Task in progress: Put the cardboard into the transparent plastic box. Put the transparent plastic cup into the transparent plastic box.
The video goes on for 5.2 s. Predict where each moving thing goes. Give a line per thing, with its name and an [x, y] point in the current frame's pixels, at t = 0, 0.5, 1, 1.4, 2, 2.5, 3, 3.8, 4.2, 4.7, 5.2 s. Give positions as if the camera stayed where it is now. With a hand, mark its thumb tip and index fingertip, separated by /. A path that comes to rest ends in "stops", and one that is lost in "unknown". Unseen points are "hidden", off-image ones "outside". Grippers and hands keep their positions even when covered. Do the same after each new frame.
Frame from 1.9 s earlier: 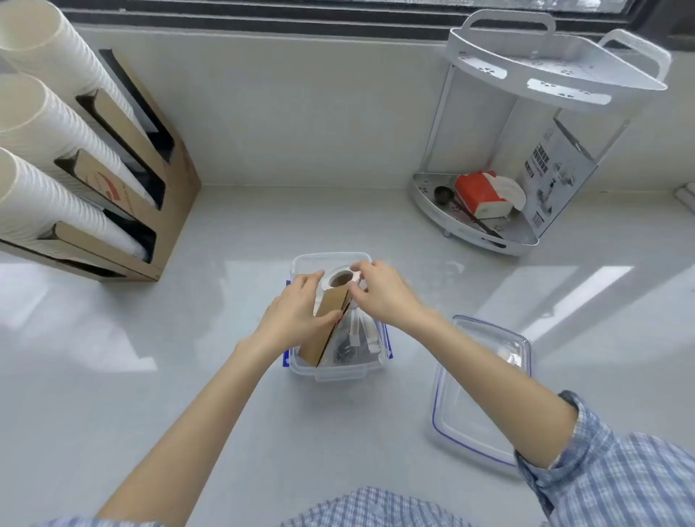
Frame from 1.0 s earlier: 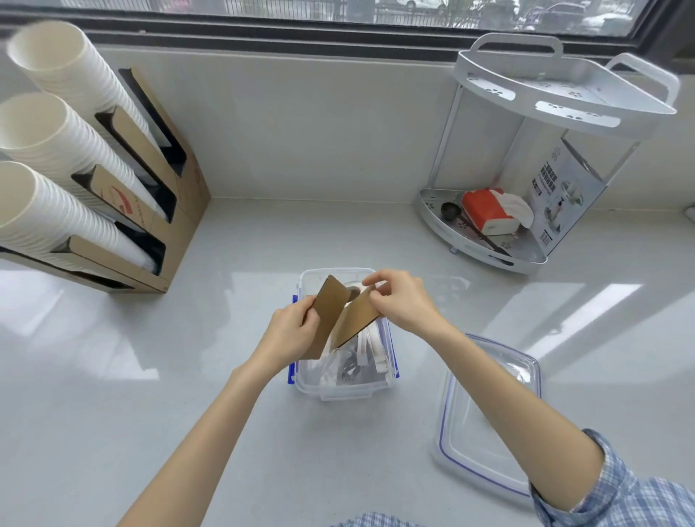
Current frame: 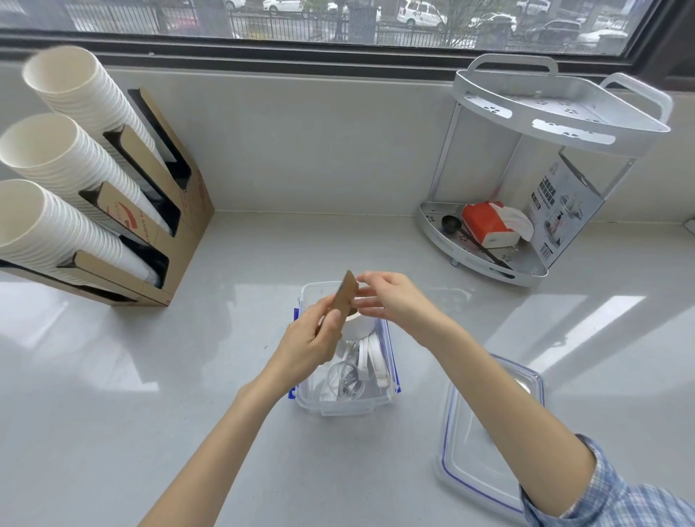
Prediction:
brown cardboard piece: [340, 308] [312, 333] [311, 340] [312, 345] [305, 365] [308, 385] stops
brown cardboard piece: [344, 305] [315, 333] [314, 340] [315, 344] [307, 365] [311, 385] stops
small transparent plastic cup: hidden hidden hidden hidden hidden [321, 340] [323, 346] [327, 326] [324, 334] [314, 329] [321, 326]
small transparent plastic cup: hidden hidden hidden hidden hidden [334, 378] [339, 370] [355, 296] [329, 325] [314, 326] [321, 324]
small transparent plastic cup: [345, 379] [345, 379] [345, 379] [345, 379] [345, 379] [345, 379] [345, 379] [345, 379] [345, 379] [349, 375] [366, 313]
left hand: [337, 307]/[354, 292] [313, 315]/[330, 303] [313, 323]/[315, 314] [314, 329]/[313, 319] [312, 351]/[307, 331] [325, 340]/[318, 309] [333, 340]/[328, 337] [340, 331]/[331, 297] [336, 338]/[314, 289] [324, 338]/[309, 301] [333, 333]/[319, 294]
right hand: [359, 276]/[347, 285] [314, 310]/[315, 297] [315, 320]/[315, 300] [315, 328]/[311, 310] [313, 348]/[307, 336] [353, 350]/[341, 338] [343, 357]/[337, 356] [373, 281]/[371, 283] [351, 297]/[344, 306] [349, 349]/[345, 347] [381, 296]/[367, 299]

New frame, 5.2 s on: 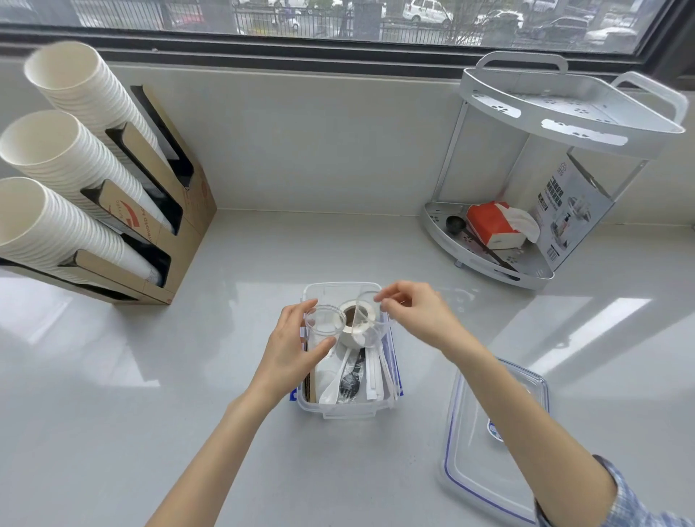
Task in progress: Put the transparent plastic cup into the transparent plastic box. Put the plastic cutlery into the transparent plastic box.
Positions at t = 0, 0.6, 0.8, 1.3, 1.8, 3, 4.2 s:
small transparent plastic cup: [324, 328] [338, 333] [332, 331] [326, 343] [327, 377] stops
small transparent plastic cup: [324, 326] [338, 330] [332, 328] [326, 340] [327, 374] stops
small transparent plastic cup: [369, 316] [344, 323] [332, 324] [326, 336] [327, 370] stops
white label roll: [357, 322] [357, 322] [357, 322] [357, 322] [357, 322] [348, 303] [329, 312]
bunch of wrapped plastic cutlery and straws: [371, 368] [371, 368] [371, 368] [371, 368] [371, 368] [371, 368] [364, 351]
left hand: [335, 336]/[321, 296] [350, 338]/[332, 291] [340, 335]/[320, 294] [332, 336]/[317, 314] [322, 343]/[323, 337] [344, 315]/[343, 307] [342, 346]/[338, 337]
right hand: [385, 299]/[370, 302] [354, 303]/[348, 304] [351, 312]/[342, 306] [341, 329]/[335, 331] [335, 347]/[335, 353] [356, 314]/[348, 310] [355, 352]/[342, 344]

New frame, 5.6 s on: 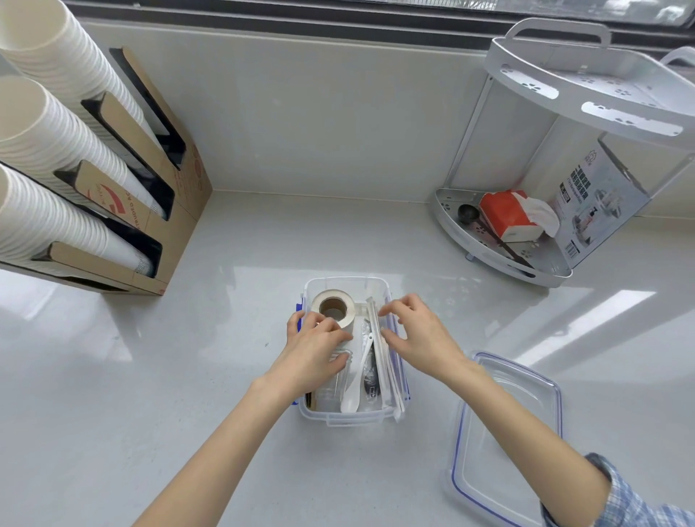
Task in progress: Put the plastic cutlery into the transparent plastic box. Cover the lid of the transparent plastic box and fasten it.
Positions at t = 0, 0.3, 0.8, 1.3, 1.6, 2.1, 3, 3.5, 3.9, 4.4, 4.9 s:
clear lid with blue seal: [508, 438] [508, 438] [508, 438] [508, 438] [508, 438] [508, 438] [519, 440] [463, 371] [374, 348] [353, 344] [353, 344]
left hand: [352, 344]/[355, 328] [380, 358]/[382, 347] [389, 364]/[399, 337] [372, 357]/[385, 349] [358, 330]/[370, 321] [454, 376]/[463, 358] [483, 445]/[488, 454] [420, 384]/[408, 366] [331, 359]/[317, 338] [313, 354]/[301, 334] [313, 346]/[300, 338]
right hand: [380, 330]/[381, 316] [376, 382]/[406, 371] [393, 363]/[399, 350] [382, 348]/[387, 339] [414, 341]/[410, 332] [486, 390]/[486, 371] [559, 458]/[567, 461] [509, 382]/[508, 382] [416, 351]/[419, 346] [390, 347]/[400, 339] [388, 344]/[401, 323]

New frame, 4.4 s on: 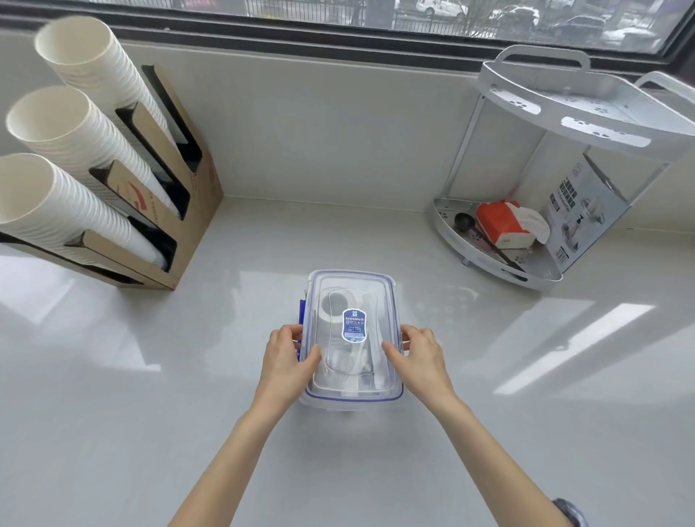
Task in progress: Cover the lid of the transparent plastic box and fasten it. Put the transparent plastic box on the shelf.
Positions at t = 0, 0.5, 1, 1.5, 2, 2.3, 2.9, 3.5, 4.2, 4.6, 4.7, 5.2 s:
white label roll: [336, 306] [336, 306] [336, 306] [336, 306] [336, 306] [336, 306] [336, 306] [335, 305] [372, 238] [435, 161] [463, 134] hidden
clear lid with blue seal: [353, 335] [352, 335] [351, 334] [351, 334] [351, 333] [350, 333] [350, 332] [351, 332] [398, 258] [479, 179] [514, 150] [645, 44]
transparent plastic box with blue latches: [351, 344] [351, 344] [350, 344] [351, 344] [350, 343] [350, 344] [350, 343] [350, 343] [400, 274] [481, 200] [515, 175] [647, 80]
left hand: [315, 341]/[304, 324] [315, 334]/[303, 328] [313, 334]/[304, 322] [314, 335]/[305, 322] [315, 334]/[307, 319] [314, 333]/[294, 324] [310, 334]/[314, 329] [317, 335]/[312, 326] [355, 266]/[360, 261] [429, 181]/[427, 181] [458, 156]/[452, 157] [589, 54]/[571, 63]
right hand: [387, 337]/[397, 331] [386, 334]/[398, 318] [385, 333]/[397, 322] [386, 334]/[396, 333] [390, 332]/[392, 338] [390, 332]/[393, 335] [390, 333]/[393, 338] [387, 348]/[395, 344] [451, 268]/[438, 267] [555, 189]/[534, 196] [588, 164]/[565, 178] outside

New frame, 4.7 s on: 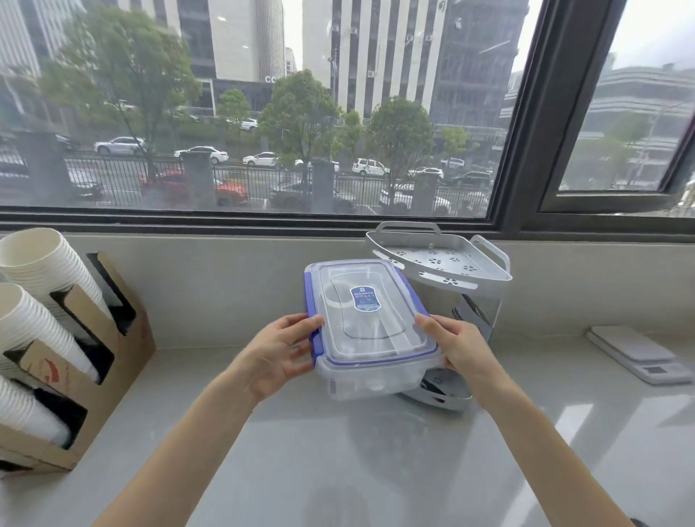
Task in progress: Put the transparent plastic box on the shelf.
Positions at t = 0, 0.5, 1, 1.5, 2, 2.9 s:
clear lid with blue seal: [366, 309] [428, 240] [450, 207] [445, 212] [435, 218] [432, 232]
transparent plastic box with blue latches: [367, 328] [431, 263] [452, 227] [447, 230] [436, 237] [433, 249]
left hand: [324, 318]/[326, 315] [393, 249]/[390, 251] [421, 221]/[422, 222] [425, 225]/[424, 227] [416, 227]/[415, 227] [419, 244]/[419, 246]
right hand: [415, 316]/[406, 325] [475, 241]/[469, 253] [492, 203]/[490, 209] [481, 208]/[480, 213] [471, 213]/[466, 219] [473, 217]/[467, 226]

